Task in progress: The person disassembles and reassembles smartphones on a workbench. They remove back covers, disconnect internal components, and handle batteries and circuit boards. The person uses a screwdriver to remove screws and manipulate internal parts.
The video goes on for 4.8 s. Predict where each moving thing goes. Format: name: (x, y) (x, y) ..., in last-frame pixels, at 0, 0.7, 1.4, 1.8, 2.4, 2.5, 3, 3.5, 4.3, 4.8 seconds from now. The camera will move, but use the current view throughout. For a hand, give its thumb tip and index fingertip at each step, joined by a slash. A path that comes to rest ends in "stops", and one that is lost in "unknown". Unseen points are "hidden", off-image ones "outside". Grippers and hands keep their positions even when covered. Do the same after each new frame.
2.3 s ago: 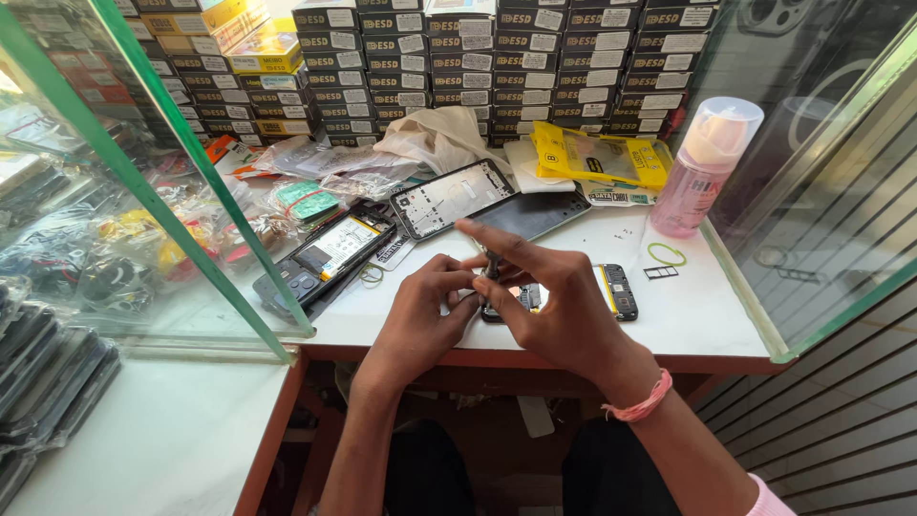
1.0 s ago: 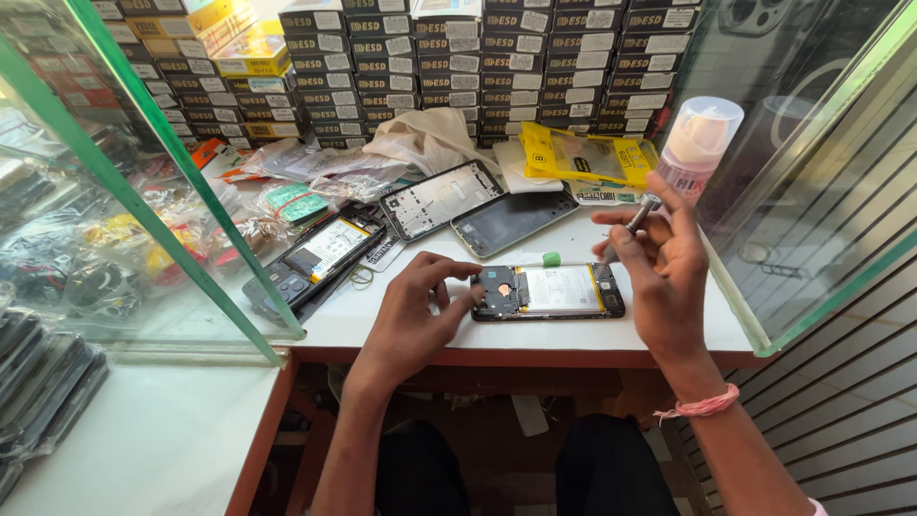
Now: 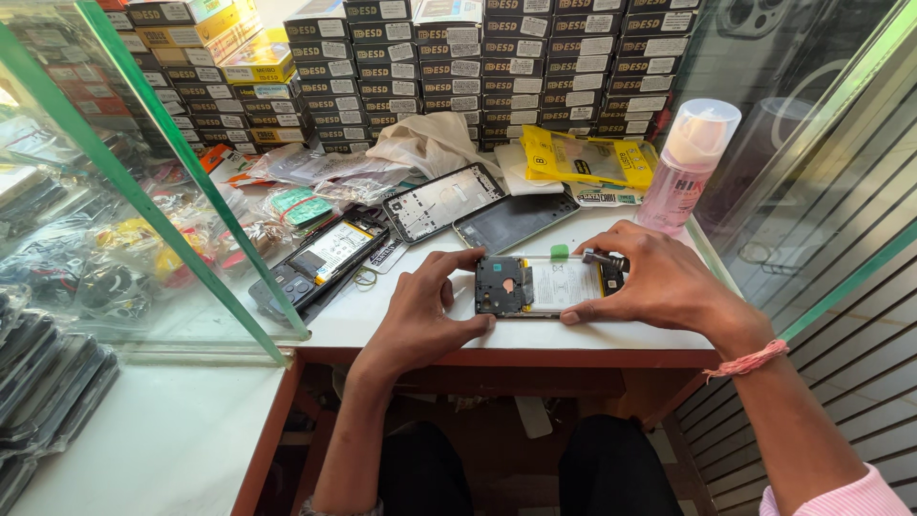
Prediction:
opened black smartphone body with battery: (550, 285) (538, 257) (530, 270) (467, 235) (462, 248) (476, 259) (505, 290) (578, 233) (594, 231) (599, 232)
light green phone back cover: (517, 221) (517, 221) (517, 221) (517, 221) (517, 221) (517, 221) (517, 221) (517, 221) (489, 198) (540, 212)
small gray screwdriver: (603, 259) (606, 263) (618, 255) (647, 241) (656, 237) (658, 236) (669, 231) stops
left hand: (489, 324)/(482, 252) (476, 273)/(477, 251) (467, 263)/(463, 253) (394, 238)/(403, 236) (393, 236)/(403, 232) (400, 238)/(413, 234) (429, 238)/(449, 244) (500, 245)/(488, 225) (444, 197)/(441, 195) (501, 247)/(499, 229)
right hand: (561, 324)/(583, 260) (598, 259)/(593, 248) (571, 265)/(581, 223) (644, 252)/(640, 220) (607, 247)/(614, 225) (598, 235)/(584, 224) (522, 302)/(503, 284) (638, 218)/(563, 202) (603, 229)/(579, 201) (649, 214)/(600, 197)

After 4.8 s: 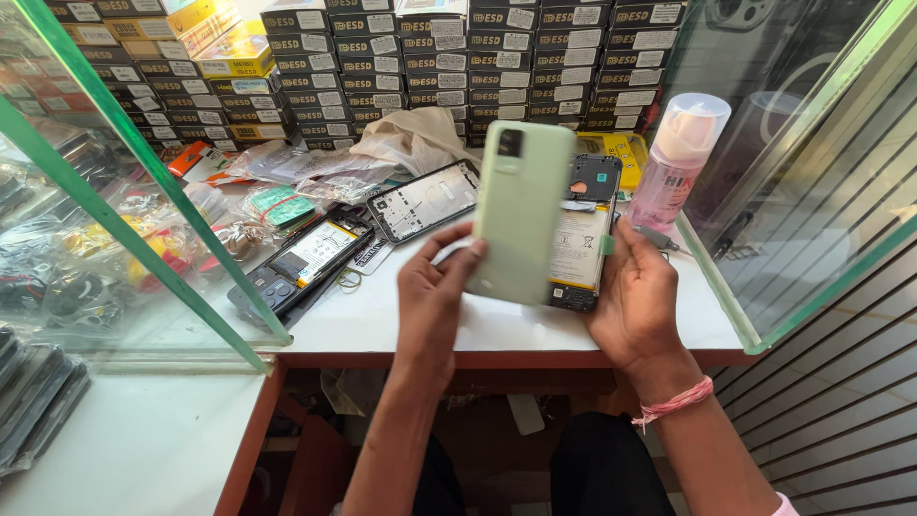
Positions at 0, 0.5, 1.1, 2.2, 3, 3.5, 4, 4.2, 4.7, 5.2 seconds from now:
opened black smartphone body with battery: (582, 232) (549, 201) hidden hidden hidden hidden hidden hidden hidden hidden
light green phone back cover: (520, 212) (588, 241) (572, 238) (531, 271) (487, 264) (487, 279) (472, 254) (474, 245) (474, 233) (478, 237)
left hand: (481, 248)/(480, 229) (553, 266)/(544, 247) (538, 257)/(534, 239) (486, 216)/(505, 234) (431, 211)/(450, 235) (427, 217)/(448, 226) (389, 219)/(413, 220) (393, 218)/(430, 225) (394, 216)/(431, 253) (402, 218)/(432, 259)
right hand: (633, 214)/(583, 196) (653, 205)/(555, 209) (598, 220)/(552, 212) (545, 255)/(506, 251) (528, 270)/(500, 278) (529, 271)/(499, 289) (530, 274)/(511, 286) (545, 260)/(519, 268) (545, 254)/(524, 272) (541, 265)/(563, 203)

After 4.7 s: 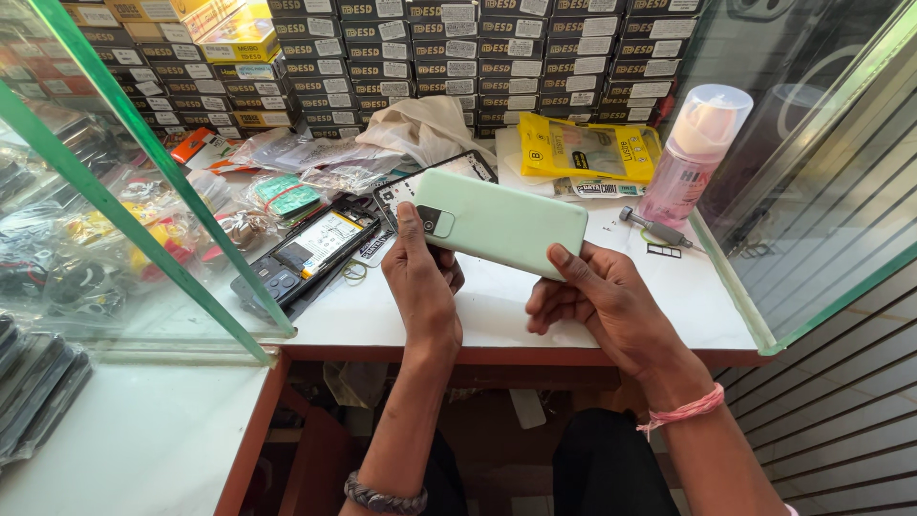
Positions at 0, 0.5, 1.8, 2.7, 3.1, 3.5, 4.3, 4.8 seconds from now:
opened black smartphone body with battery: hidden hidden (570, 267) (535, 259) (531, 266) (539, 265) (547, 260) (530, 266)
light green phone back cover: (497, 225) (500, 231) (570, 250) (535, 241) (531, 261) (539, 259) (544, 248) (523, 252)
left hand: (402, 206)/(440, 244) (410, 208)/(441, 251) (556, 257)/(555, 236) (510, 256)/(502, 224) (534, 276)/(536, 248) (531, 274)/(535, 250) (515, 263)/(507, 234) (516, 264)/(511, 242)
right hand: (558, 247)/(535, 265) (555, 258)/(578, 194) (577, 265)/(572, 232) (585, 255)/(581, 232) (562, 274)/(550, 243) (562, 272)/(550, 246) (552, 268)/(554, 234) (542, 267)/(521, 238)

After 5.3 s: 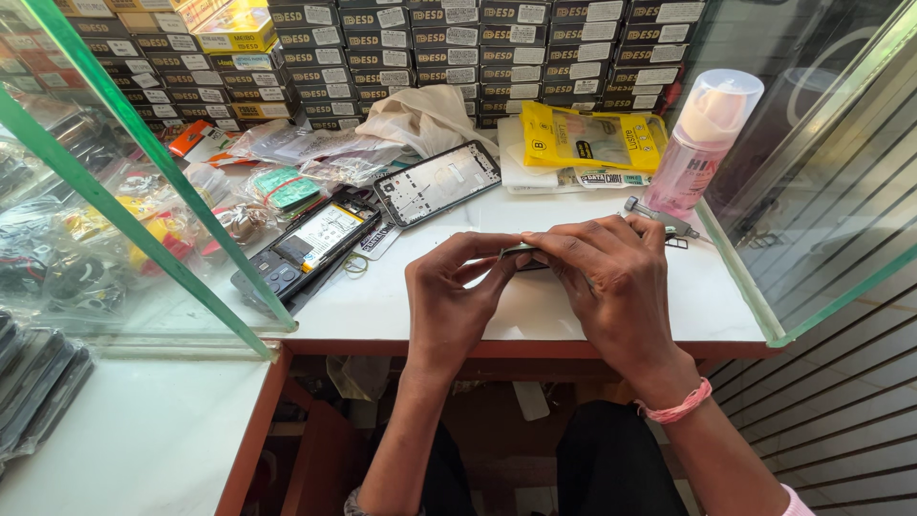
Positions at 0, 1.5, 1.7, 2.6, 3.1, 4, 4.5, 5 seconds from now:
opened black smartphone body with battery: (533, 261) (535, 257) (536, 259) (548, 253) (571, 247) (537, 254) (562, 251) (575, 243)
light green phone back cover: (526, 247) (530, 243) (532, 243) (541, 242) (571, 236) (534, 242) (562, 242) (572, 225)
left hand: (524, 257)/(523, 237) (520, 258)/(518, 228) (520, 255)/(522, 231) (509, 255)/(510, 227) (509, 252)/(507, 234) (519, 252)/(521, 226) (514, 257)/(520, 231) (514, 254)/(504, 219)
right hand: (546, 259)/(527, 232) (541, 254)/(536, 235) (542, 253)/(532, 233) (544, 255)/(532, 234) (529, 251)/(526, 225) (537, 250)/(533, 231) (548, 257)/(534, 234) (556, 233)/(558, 216)

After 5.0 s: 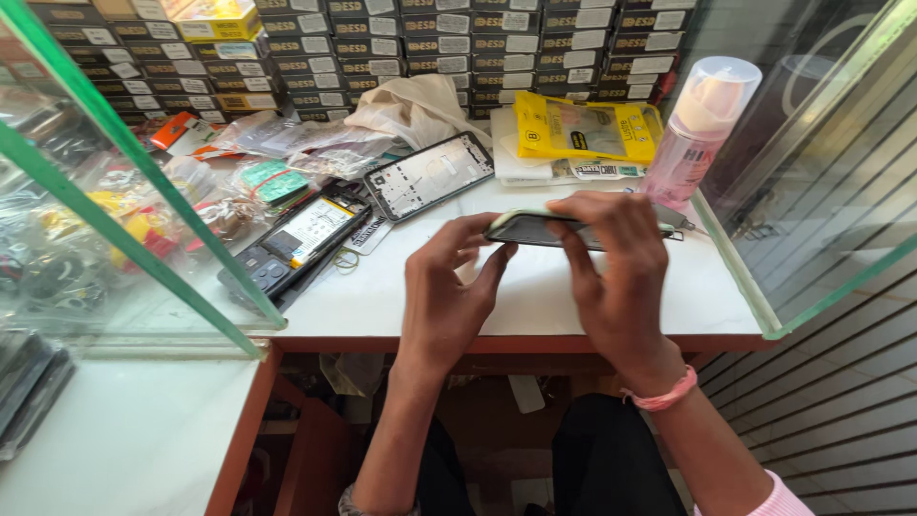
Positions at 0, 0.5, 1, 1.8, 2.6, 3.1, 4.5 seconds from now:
opened black smartphone body with battery: (573, 234) (518, 234) (527, 228) (519, 245) (528, 237) (522, 238) (522, 242)
light green phone back cover: (570, 215) (515, 217) (526, 220) (519, 233) (528, 224) (523, 230) (521, 234)
left hand: (511, 245)/(500, 209) (495, 244)/(489, 208) (494, 231)/(495, 204) (513, 249)/(513, 226) (511, 238)/(511, 213) (511, 242)/(511, 218) (509, 248)/(510, 224)
right hand: (554, 224)/(556, 205) (538, 243)/(541, 208) (563, 234)/(569, 212) (535, 251)/(527, 221) (550, 236)/(547, 214) (533, 245)/(526, 218) (536, 246)/(525, 223)

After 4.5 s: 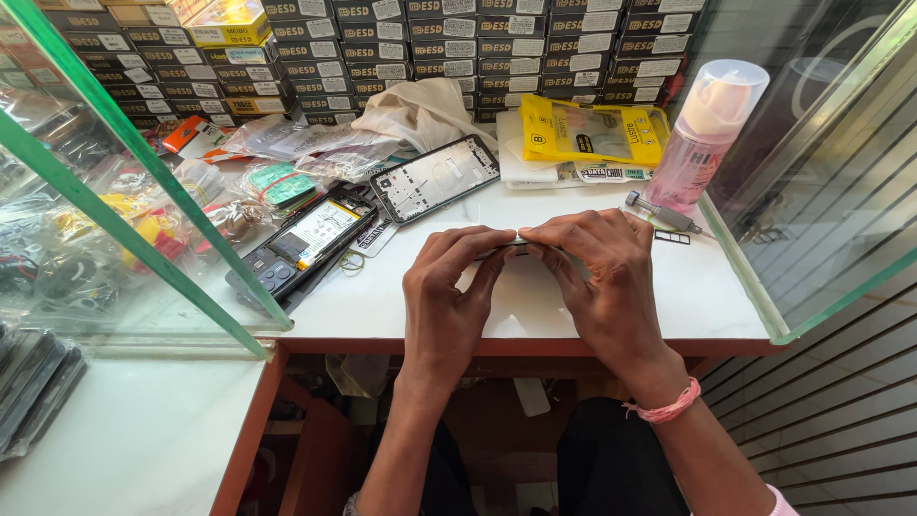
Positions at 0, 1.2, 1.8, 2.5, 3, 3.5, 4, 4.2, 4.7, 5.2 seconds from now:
opened black smartphone body with battery: (521, 249) (507, 250) (506, 242) (511, 230) (535, 218) (693, 189) (734, 204) (728, 207) (660, 193) (581, 215)
light green phone back cover: (520, 241) (506, 236) (507, 231) (518, 257) (528, 218) (683, 186) (722, 201) (716, 203) (651, 193) (568, 214)
black SIM card tray: (672, 236) (672, 236) (672, 236) (672, 236) (672, 236) hidden hidden hidden (544, 237) (543, 238)
left hand: (509, 255)/(510, 231) (489, 251)/(493, 222) (495, 256)/(489, 225) (471, 241)/(463, 225) (551, 298)/(518, 249) (601, 244)/(643, 207) (633, 266)/(631, 259) (643, 275)/(651, 242) (546, 246)/(544, 229) (538, 245)/(528, 232)
right hand: (535, 253)/(524, 231) (526, 246)/(512, 224) (522, 248)/(517, 215) (541, 238)/(567, 254) (536, 230)/(558, 198) (702, 215)/(649, 198) (700, 249)/(702, 187) (692, 257)/(712, 181) (661, 218)/(643, 179) (567, 225)/(574, 191)

